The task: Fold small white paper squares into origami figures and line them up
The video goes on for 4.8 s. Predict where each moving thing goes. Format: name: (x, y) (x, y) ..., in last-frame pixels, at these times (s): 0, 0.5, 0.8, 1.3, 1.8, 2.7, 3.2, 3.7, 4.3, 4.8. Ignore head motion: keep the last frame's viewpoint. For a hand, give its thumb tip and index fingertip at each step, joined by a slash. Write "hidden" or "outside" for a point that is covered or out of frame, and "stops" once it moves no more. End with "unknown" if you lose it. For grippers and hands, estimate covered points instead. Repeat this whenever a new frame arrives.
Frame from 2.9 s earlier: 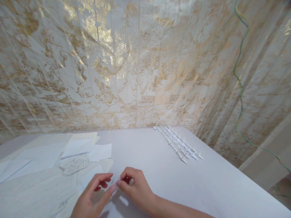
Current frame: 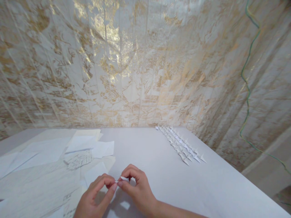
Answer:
white origami crane: (120, 180) (120, 180) (120, 180) (119, 183) (118, 189) (120, 180) (119, 181) (118, 184) stops
right hand: (116, 182)/(120, 187) (116, 182)/(119, 187) (116, 181)/(119, 186) (116, 183)/(116, 186) (117, 184)/(116, 188) (115, 182)/(117, 185) (116, 182)/(114, 183) (115, 182)/(113, 186) (115, 182)/(116, 184) (115, 183)/(118, 187)

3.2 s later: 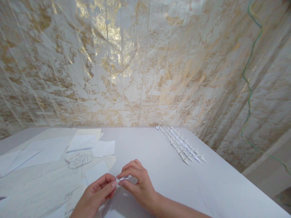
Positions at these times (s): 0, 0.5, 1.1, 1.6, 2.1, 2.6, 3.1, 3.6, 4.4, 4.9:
white origami crane: (120, 180) (119, 183) (119, 182) (120, 183) (121, 180) (119, 187) (117, 191) (120, 184) (120, 186) (118, 182)
left hand: (117, 179)/(113, 190) (120, 183)/(116, 187) (118, 180)/(115, 191) (120, 181)/(117, 191) (118, 181)/(118, 189) (120, 183)/(117, 194) (119, 182)/(116, 195) (121, 182)/(116, 191) (120, 186)/(114, 199) (119, 180)/(112, 193)
right hand: (117, 181)/(115, 182) (116, 181)/(114, 185) (116, 181)/(117, 183) (116, 182)/(119, 186) (117, 182)/(119, 184) (116, 187)/(117, 188) (118, 188)/(119, 192) (120, 186)/(121, 189) (123, 186)/(124, 182) (118, 182)/(123, 170)

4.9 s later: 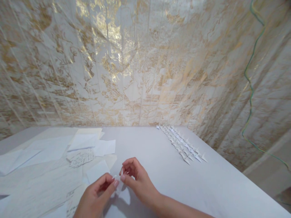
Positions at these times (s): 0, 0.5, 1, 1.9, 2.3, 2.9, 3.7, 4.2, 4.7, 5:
left hand: (120, 178)/(113, 191) (119, 177)/(109, 190) (115, 174)/(109, 190) (119, 180)/(114, 191) (121, 181)/(116, 190) (118, 179)/(115, 183) (120, 181)/(117, 187) (118, 179)/(112, 185) (118, 181)/(112, 178) (122, 183)/(120, 182)
right hand: (119, 181)/(124, 169) (119, 181)/(123, 168) (117, 186)/(118, 186) (120, 175)/(122, 172) (120, 180)/(122, 182) (114, 185)/(120, 183) (116, 180)/(121, 178) (117, 181)/(125, 179) (113, 187)/(119, 184) (116, 182)/(125, 184)

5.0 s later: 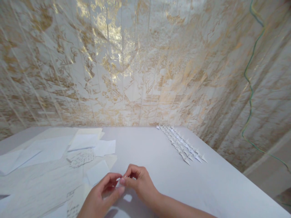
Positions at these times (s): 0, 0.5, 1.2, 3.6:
left hand: (122, 183)/(120, 182) (125, 188)/(119, 196) (121, 181)/(120, 183) unknown
right hand: (116, 182)/(125, 184) (121, 177)/(125, 187) (124, 177)/(124, 173) (157, 131)/(155, 128)

